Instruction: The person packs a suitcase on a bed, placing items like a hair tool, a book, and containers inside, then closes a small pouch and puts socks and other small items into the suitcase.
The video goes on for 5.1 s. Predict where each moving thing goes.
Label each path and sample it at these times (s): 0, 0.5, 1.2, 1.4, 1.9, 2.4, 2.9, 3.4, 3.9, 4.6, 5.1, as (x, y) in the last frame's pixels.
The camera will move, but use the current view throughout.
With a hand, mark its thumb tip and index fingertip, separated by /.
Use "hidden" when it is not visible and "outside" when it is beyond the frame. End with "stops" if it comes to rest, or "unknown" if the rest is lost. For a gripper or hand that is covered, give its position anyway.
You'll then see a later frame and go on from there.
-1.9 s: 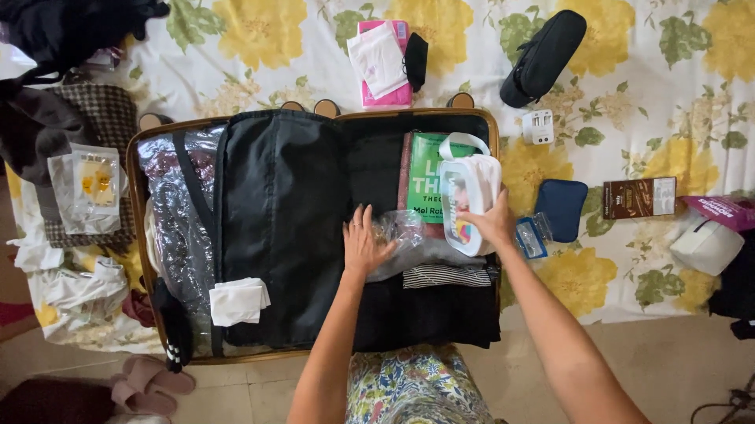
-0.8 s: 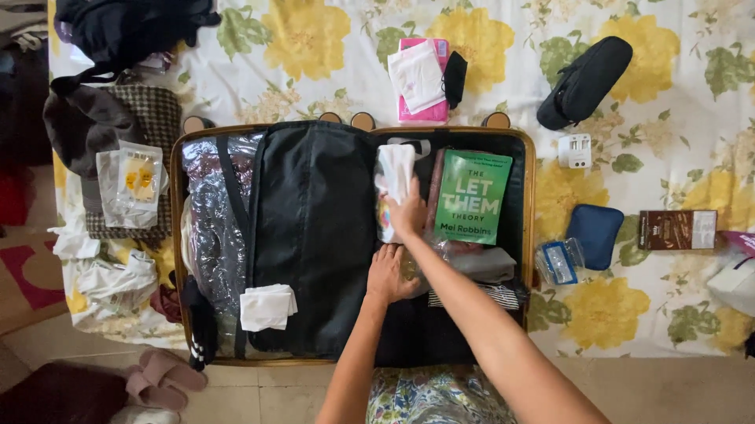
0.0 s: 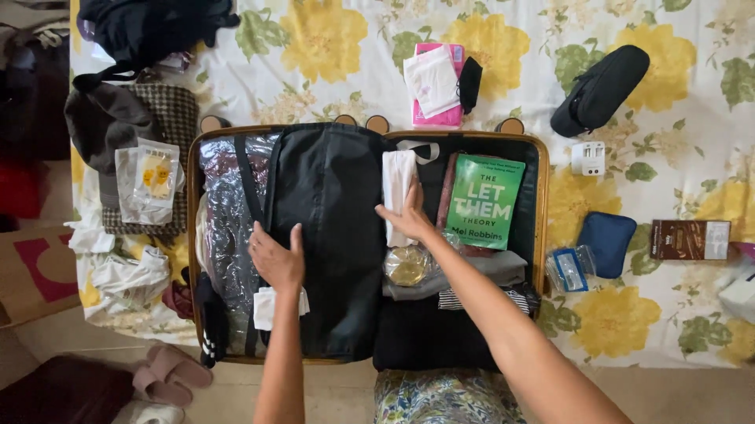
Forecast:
clear wash bag with white trim: (400, 194) (407, 191) (417, 198) (417, 195) (415, 191) (408, 196) (413, 193) (411, 200) stops
black suitcase divider flap: (327, 239) (328, 237) (329, 239) (328, 236) (333, 233) (309, 244) stops
left hand: (301, 227)/(256, 222) (285, 230)/(283, 239) (295, 234)/(273, 234) (283, 237)/(284, 246) (306, 274)/(300, 297) (251, 250)/(239, 255) (283, 266)/(248, 254) (427, 285)/(416, 249) (418, 283)/(418, 254) (498, 318)/(477, 285) (528, 310)/(515, 278)
right hand: (372, 214)/(416, 175) (391, 210)/(428, 177) (431, 204)/(445, 189) (415, 201)/(444, 182) (411, 196)/(425, 183) (403, 201)/(438, 177) (385, 220)/(409, 184) (427, 255)/(437, 249) (415, 276)/(422, 264) (527, 315)/(529, 291) (580, 291)/(584, 287)

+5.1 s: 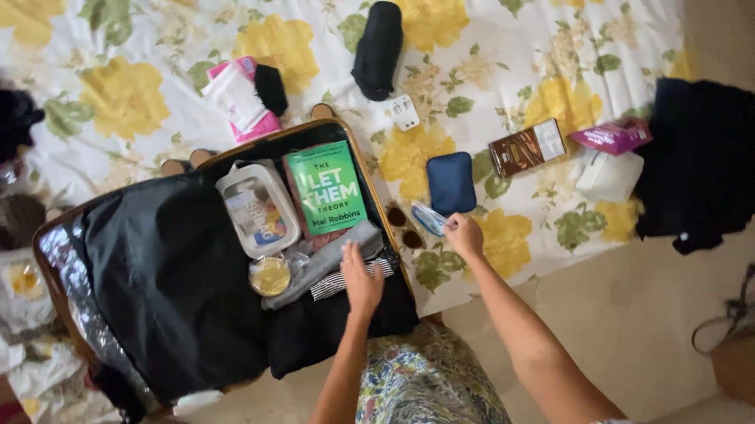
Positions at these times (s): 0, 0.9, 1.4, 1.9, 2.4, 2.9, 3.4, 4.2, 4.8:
small blue and clear packet: (431, 219) (331, 231) (335, 222) (307, 226) (315, 214) (315, 212) (226, 175) (221, 181) (231, 187)
left hand: (379, 265)/(358, 243) (333, 223)/(336, 231) (310, 224)/(293, 223) (285, 230)/(280, 235) (259, 225)/(261, 230) (272, 234)/(272, 236) (296, 248)/(289, 253) (296, 249)/(288, 253) (285, 241)/(279, 247)
right hand: (444, 228)/(449, 223) (331, 273)/(331, 225) (336, 226)/(337, 218) (285, 240)/(299, 239) (293, 235)/(311, 225) (290, 222)/(305, 220) (237, 178)/(231, 171) (227, 192)/(226, 181) (247, 190)/(234, 181)

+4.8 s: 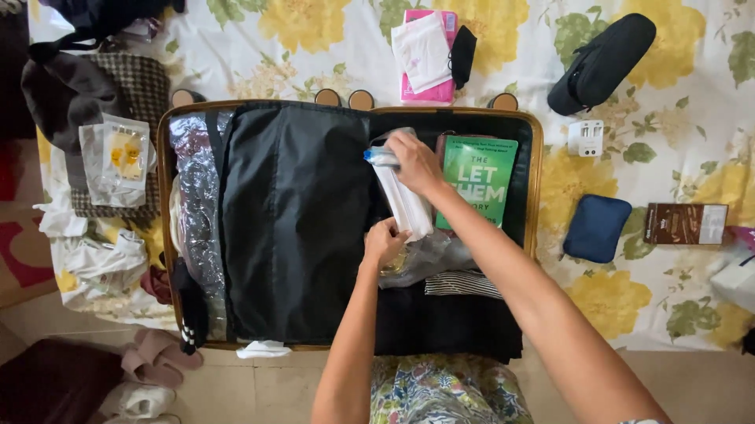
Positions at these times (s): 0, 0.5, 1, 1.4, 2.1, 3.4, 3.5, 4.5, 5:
small blue and clear packet: (379, 155) (380, 190) (431, 183) (403, 176) (393, 172) hidden hidden hidden hidden
left hand: (411, 233)/(399, 236) (399, 220)/(393, 219) (404, 197)/(375, 190) (391, 194)/(391, 191) (392, 200)/(394, 192) (401, 219)/(379, 194) (401, 224)/(383, 205) (415, 232)/(404, 235) (420, 239)/(408, 241)
right hand: (394, 165)/(388, 152) (395, 173)/(397, 182) (430, 195)/(442, 181) (407, 177)/(416, 162) (400, 191)/(401, 189) (413, 241)/(417, 238) (412, 237)/(417, 236) (401, 176)/(403, 176) (393, 149)/(403, 130)

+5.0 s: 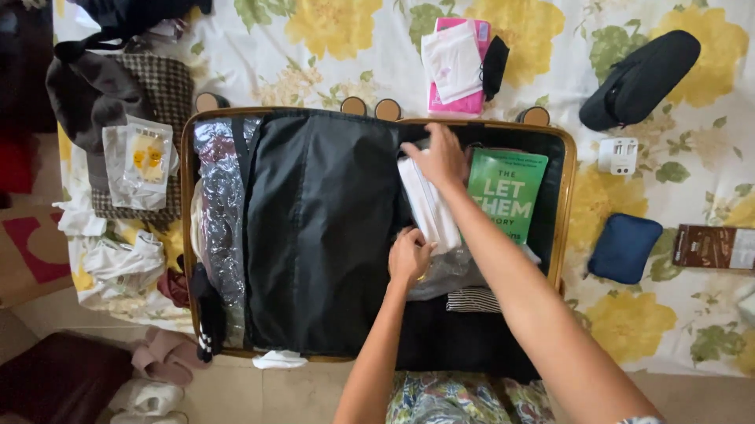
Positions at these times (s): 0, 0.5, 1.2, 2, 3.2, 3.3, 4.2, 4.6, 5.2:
clear wash bag with white trim: (428, 203) (435, 188) (412, 193) (422, 200) stops
navy blue zip pouch: (624, 247) (624, 247) (624, 247) (624, 247) (670, 274) (683, 273) (648, 268) stops
sunglasses: hidden hidden hidden (560, 278) (560, 278) (560, 278) (670, 274) (674, 280) (676, 274)
left hand: (436, 248)/(424, 250) (435, 284)/(420, 249) (437, 295)/(421, 240) (512, 315)/(492, 271) (482, 354)/(469, 320) (476, 354)/(460, 322) (446, 362)/(419, 340) (458, 360)/(430, 339) (458, 358)/(428, 339)
right hand: (412, 156)/(424, 137) (432, 202)/(458, 171) (427, 207)/(432, 192) (607, 295)/(642, 288) (670, 295)/(679, 305) (653, 290)/(681, 292) (644, 279)/(654, 277) (656, 276)/(682, 280) (653, 271)/(658, 268)

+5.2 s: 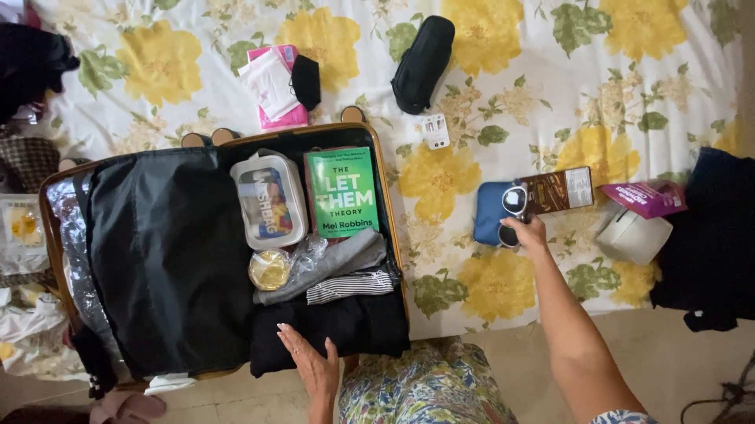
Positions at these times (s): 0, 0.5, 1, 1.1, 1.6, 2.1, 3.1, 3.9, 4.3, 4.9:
navy blue zip pouch: (498, 213) (419, 132) (420, 145) (424, 163) (435, 207) (435, 211) (237, 371) (7, 389) (17, 326) (47, 290)
sunglasses: (512, 216) (423, 121) (415, 142) (424, 159) (437, 214) (440, 223) (231, 422) outside outside (14, 300)
left hand: (326, 338)/(285, 325) (315, 344)/(267, 339) (301, 360)/(250, 366) (299, 362)/(249, 370) (298, 389)/(247, 407) (303, 417)/outside outside outside outside outside
right hand: (500, 218)/(513, 214) (419, 145)/(440, 139) (415, 155)/(431, 137) (418, 170)/(432, 154) (428, 218)/(454, 205) (427, 224)/(450, 213) (243, 398)/(250, 377) (11, 410)/(22, 389) (10, 346)/(25, 309) (44, 305)/(50, 284)

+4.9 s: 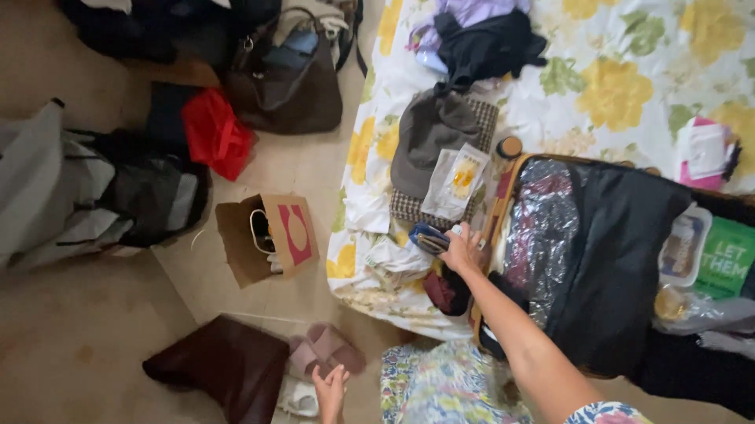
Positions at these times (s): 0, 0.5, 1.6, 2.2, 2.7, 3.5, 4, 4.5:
sunglasses: (436, 241) hidden (441, 276) (441, 276) (441, 276) (441, 276) (441, 276) hidden
empty translucent plastic wrapper: (444, 187) (444, 187) (461, 196) (435, 271) (515, 330) outside outside outside
clear packet with yellow contents: (466, 174) (466, 174) (483, 188) (471, 197) stops
left hand: (341, 365)/(318, 365) (345, 360)/(323, 361) (383, 287)/(360, 276) (417, 247)/(432, 255) (449, 348)/(461, 346) outside outside outside
right hand: (440, 253)/(444, 236) (427, 249)/(436, 212) (461, 204)/(470, 196) (454, 320)/(441, 315) (552, 351)/(541, 335) outside outside outside

